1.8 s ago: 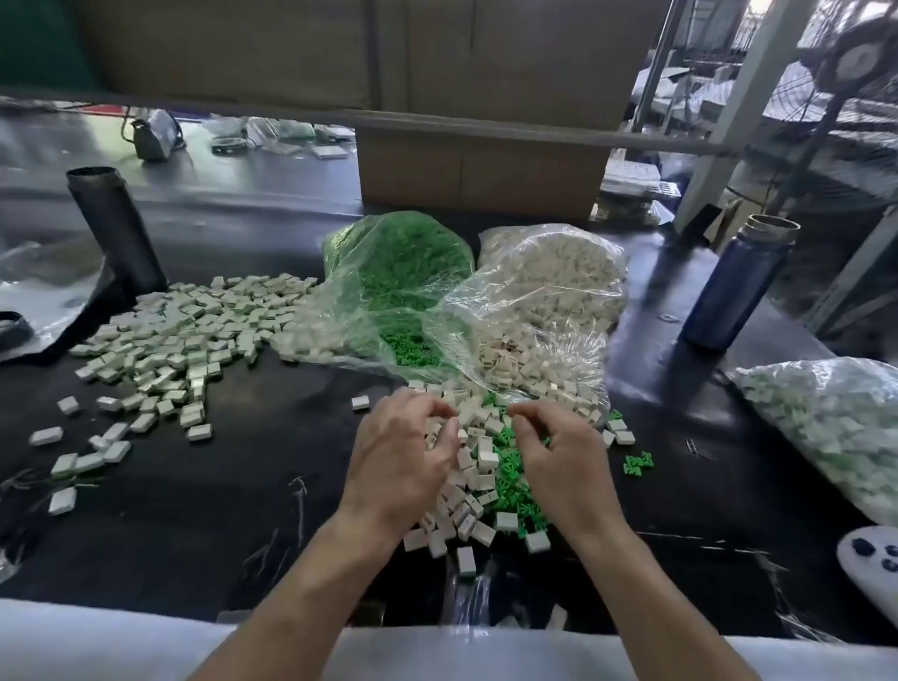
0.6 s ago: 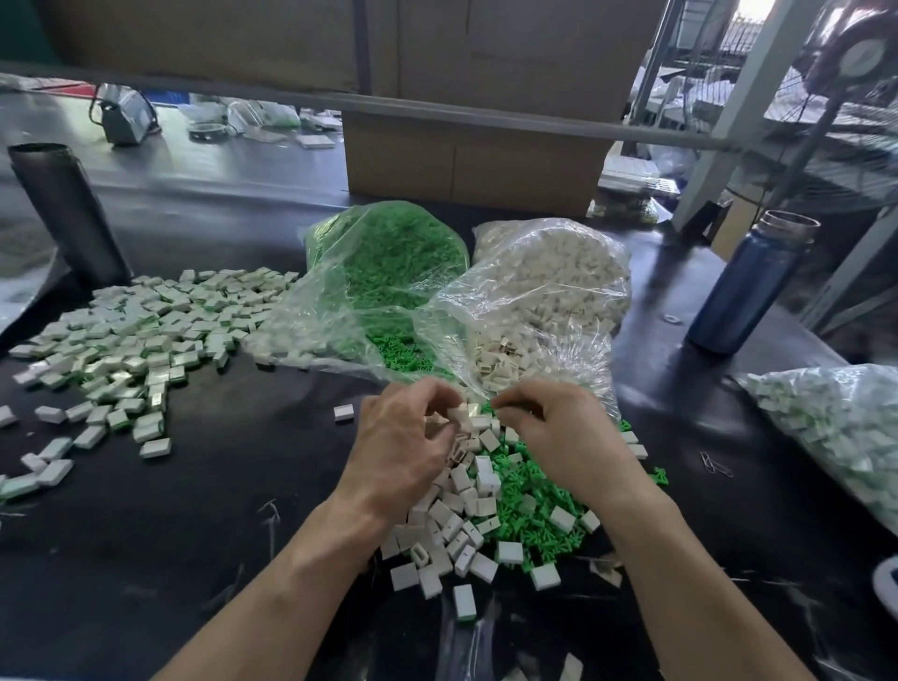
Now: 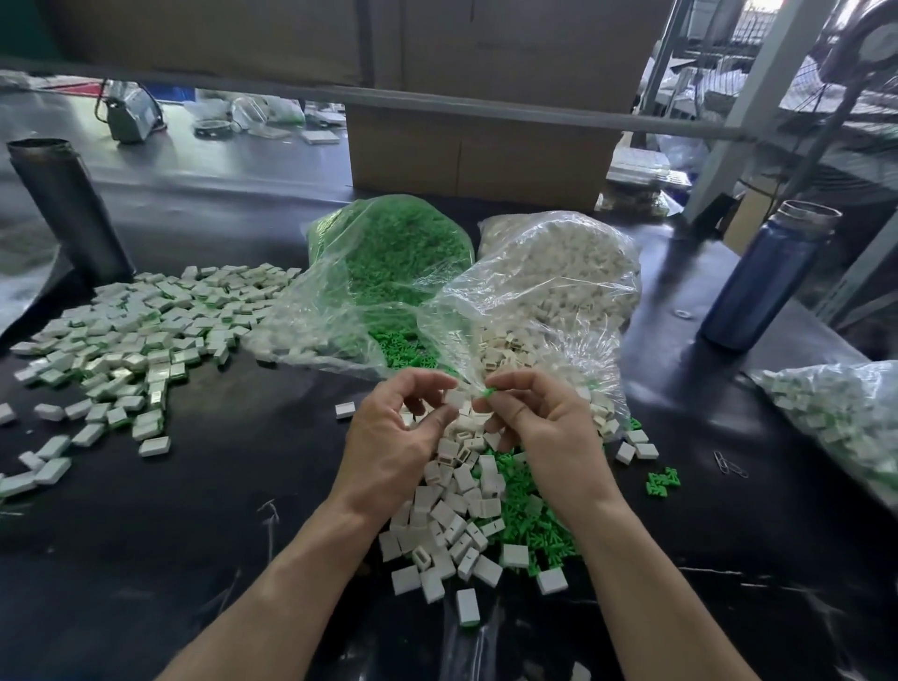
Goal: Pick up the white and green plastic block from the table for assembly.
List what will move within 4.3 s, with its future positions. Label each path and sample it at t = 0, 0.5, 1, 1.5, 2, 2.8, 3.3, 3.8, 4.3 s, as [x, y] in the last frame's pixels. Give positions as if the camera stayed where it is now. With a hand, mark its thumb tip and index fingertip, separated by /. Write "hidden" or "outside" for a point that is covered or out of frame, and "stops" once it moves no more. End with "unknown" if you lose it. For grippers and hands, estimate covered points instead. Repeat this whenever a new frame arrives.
white plastic block: [455, 397] [459, 396] [466, 388] [472, 394] stops
left hand: [459, 406]/[456, 386] [464, 406]/[460, 388] [468, 394]/[464, 379] [467, 392]/[471, 388] [460, 384]/[467, 383] [476, 401]/[481, 390] [480, 407]/[483, 403] stops

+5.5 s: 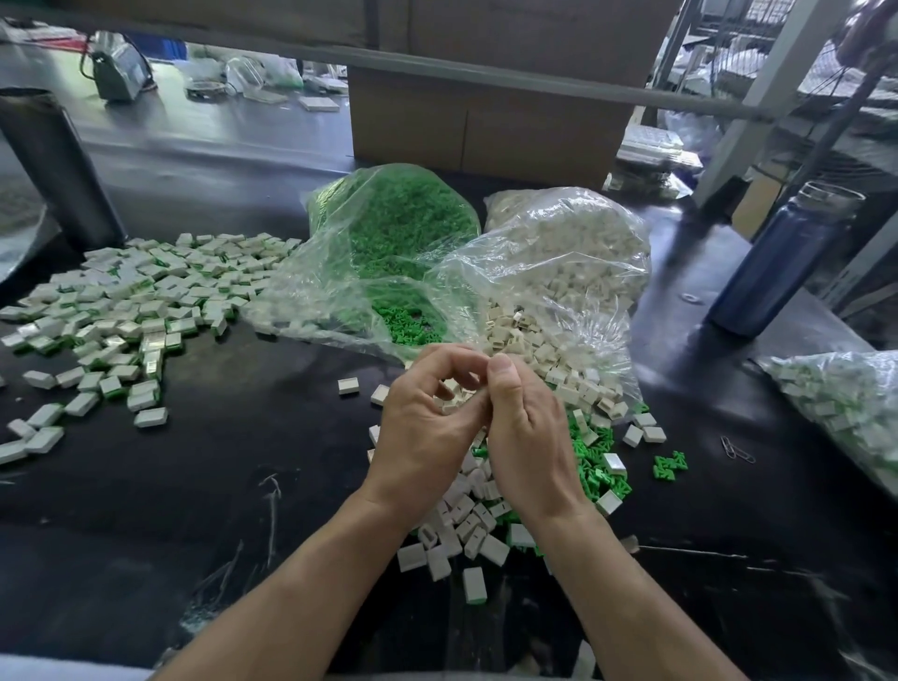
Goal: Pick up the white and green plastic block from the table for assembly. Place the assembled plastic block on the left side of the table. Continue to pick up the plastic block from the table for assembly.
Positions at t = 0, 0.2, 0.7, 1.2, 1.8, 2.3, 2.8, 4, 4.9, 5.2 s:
white plastic block: [348, 386] [348, 386] [348, 386] [348, 386] [348, 386] [348, 386] hidden [455, 382] [459, 375] [467, 377]
left hand: [501, 384]/[499, 377] [505, 388]/[500, 376] [512, 390]/[504, 377] [514, 388]/[507, 375] [444, 354]/[439, 346] [303, 365]/[306, 357] [358, 373]/[353, 373] [464, 390]/[467, 365] [465, 379]/[467, 368] [468, 381]/[475, 368]
right hand: [501, 354]/[455, 372] [508, 357]/[453, 378] [508, 361]/[462, 390] [513, 357]/[457, 367] [505, 364]/[494, 386] [507, 375]/[501, 393] [503, 380]/[501, 395] [494, 427]/[500, 414] [483, 422]/[486, 416] [487, 416]/[484, 405]

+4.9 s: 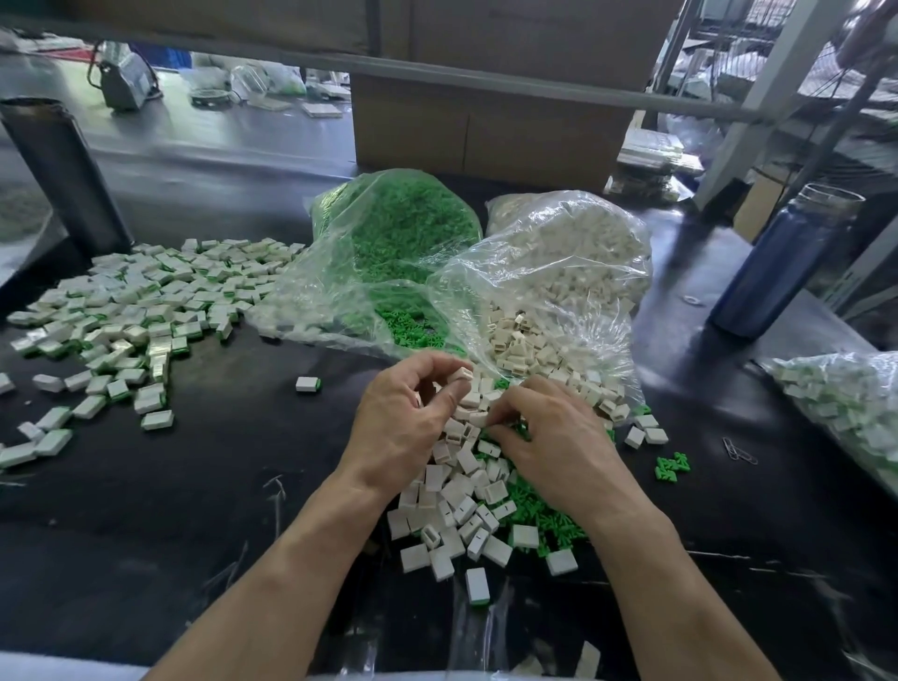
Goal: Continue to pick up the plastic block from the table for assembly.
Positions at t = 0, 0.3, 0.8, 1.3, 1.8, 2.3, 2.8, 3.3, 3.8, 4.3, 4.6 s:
white plastic block: [462, 376] [469, 379] [482, 383] [485, 382] [484, 383] [487, 386] [483, 387] [485, 385] [485, 380] [481, 383] [479, 385]
green plastic insert: hidden [488, 413] [500, 372] [497, 379] [495, 380] [494, 379] [490, 380] [491, 376] [494, 373] [489, 376] [487, 378]
left hand: [467, 381]/[469, 369] [470, 383]/[477, 370] [482, 392]/[491, 371] [483, 391]/[486, 378] [480, 390]/[486, 377] [485, 393]/[488, 380] [487, 393]/[489, 385] [487, 387]/[489, 382] [488, 382]/[488, 377] [482, 385]/[484, 378] [478, 389]/[484, 382]
right hand: [485, 424]/[488, 417] [490, 417]/[486, 407] [509, 378]/[503, 369] [505, 385]/[497, 364] [500, 384]/[501, 366] [496, 381]/[493, 365] [493, 383]/[487, 366] [494, 375]/[494, 361] [504, 374]/[500, 365] [496, 377]/[489, 376] [493, 385]/[486, 379]

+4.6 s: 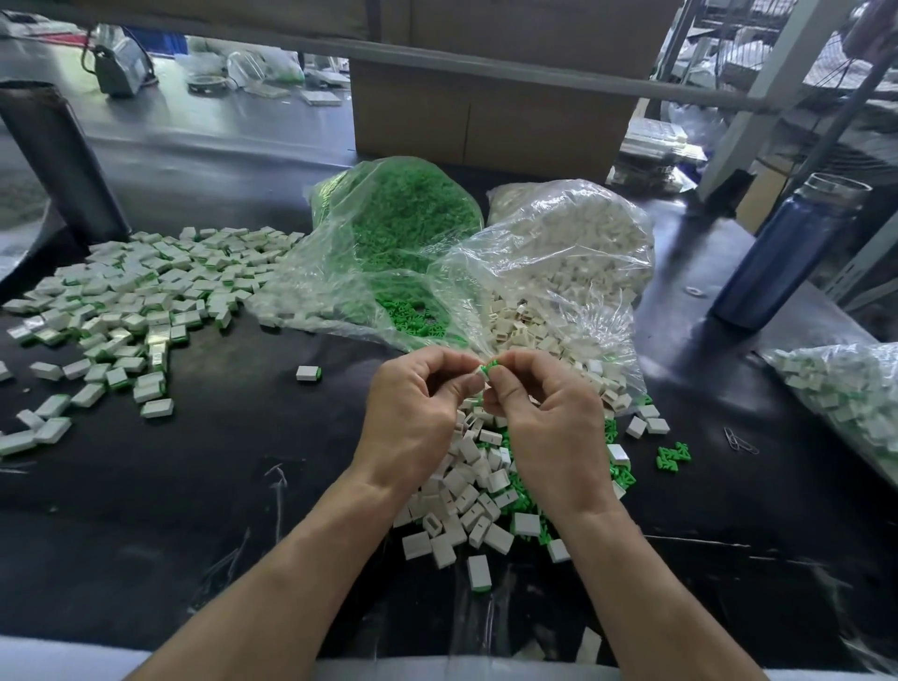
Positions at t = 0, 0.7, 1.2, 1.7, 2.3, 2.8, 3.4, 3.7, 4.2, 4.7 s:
white plastic block: [481, 374] [490, 366] [516, 370] [522, 370] [520, 367] [522, 369] [521, 371] [522, 371] [520, 372] [516, 364]
green plastic insert: [488, 366] [498, 362] [523, 367] stops
left hand: [480, 378]/[486, 371] [486, 370]/[490, 362] [517, 375]/[520, 371] [522, 375]/[527, 369] [519, 375]/[520, 374] [522, 374]/[523, 373] [525, 377]/[526, 378] [526, 377]/[527, 378] [523, 376]/[527, 379] [516, 370]/[521, 368]
right hand: [494, 374]/[488, 368] [528, 345]/[488, 362] [529, 333]/[463, 358] [541, 337]/[477, 350] [534, 337]/[477, 369] [532, 344]/[472, 365] [534, 345]/[474, 366] [535, 347]/[472, 366] [535, 348]/[475, 374] [537, 333]/[465, 363]

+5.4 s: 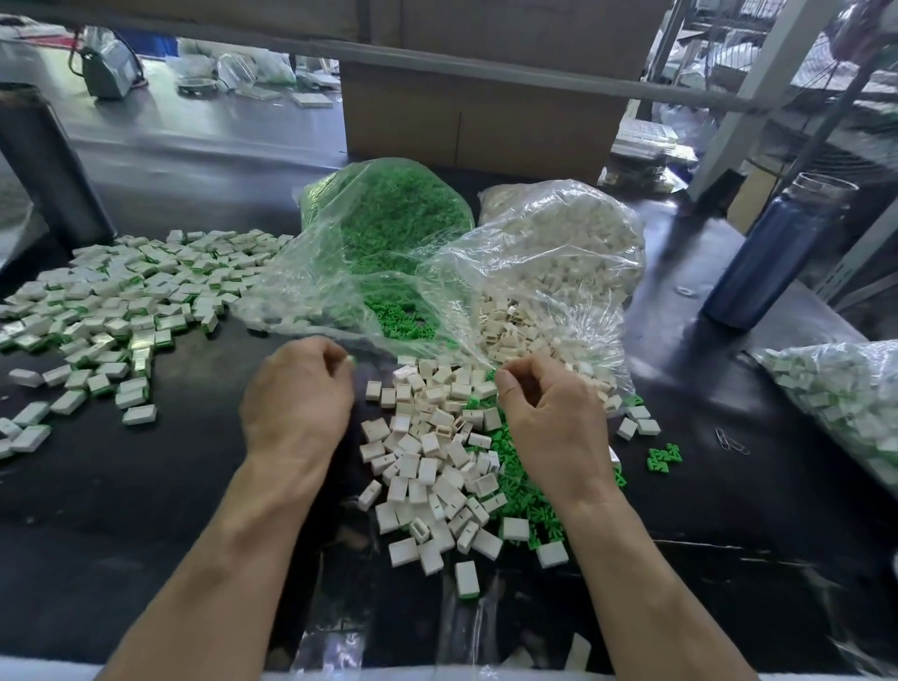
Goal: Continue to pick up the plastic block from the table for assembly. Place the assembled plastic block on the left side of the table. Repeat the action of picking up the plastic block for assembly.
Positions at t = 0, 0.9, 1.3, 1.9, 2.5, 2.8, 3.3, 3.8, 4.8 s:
white plastic block: [348, 361] [296, 359] stops
white plastic block: [373, 390] [376, 388] [397, 378] [438, 359] [461, 369] [465, 367] [467, 370] [464, 375] [461, 378]
left hand: [345, 355]/[346, 353] [380, 385]/[376, 371] [392, 361]/[392, 366] [430, 355]/[435, 345] [463, 378]/[466, 359] [470, 377]/[474, 349] [469, 385]/[477, 352] [474, 386]/[472, 366] [466, 390]/[470, 384]
right hand: [499, 372]/[498, 378] [496, 384]/[499, 384] [486, 399]/[488, 395] [476, 388]/[481, 387] [489, 369]/[487, 354] [489, 368]/[489, 358] [489, 368]/[488, 360] [484, 371]/[482, 365] [474, 382]/[470, 374]

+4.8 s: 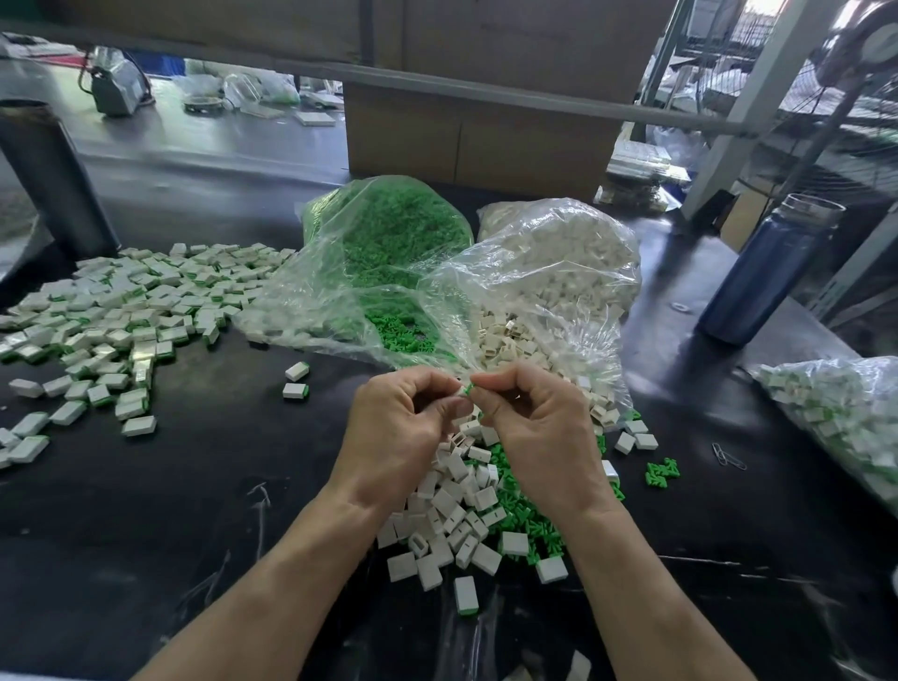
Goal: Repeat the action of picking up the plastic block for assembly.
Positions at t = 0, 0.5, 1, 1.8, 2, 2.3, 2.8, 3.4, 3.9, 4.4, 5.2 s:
white plastic block: [462, 390] [466, 388] [460, 391] [498, 391] [499, 389] [501, 385] [501, 387] [502, 387] [506, 390] [507, 391] [442, 368]
green plastic insert: [467, 386] [474, 383] [466, 386] [503, 388] [506, 384] [508, 381] [508, 384] [507, 384] [510, 387] [511, 388] [449, 363]
left hand: [465, 403]/[469, 397] [474, 397]/[474, 396] [466, 399]/[469, 395] [506, 400]/[502, 396] [508, 397]/[505, 397] [508, 397]/[508, 395] [507, 396]/[505, 384] [508, 394]/[508, 391] [513, 397]/[514, 395] [512, 399]/[514, 397] [452, 372]/[444, 360]
right hand: [473, 395]/[469, 387] [484, 390]/[480, 377] [475, 396]/[467, 386] [509, 352]/[459, 398] [513, 350]/[454, 385] [523, 351]/[457, 364] [517, 354]/[455, 372] [518, 361]/[453, 370] [523, 362]/[458, 381] [524, 362]/[460, 371] [513, 366]/[506, 388]

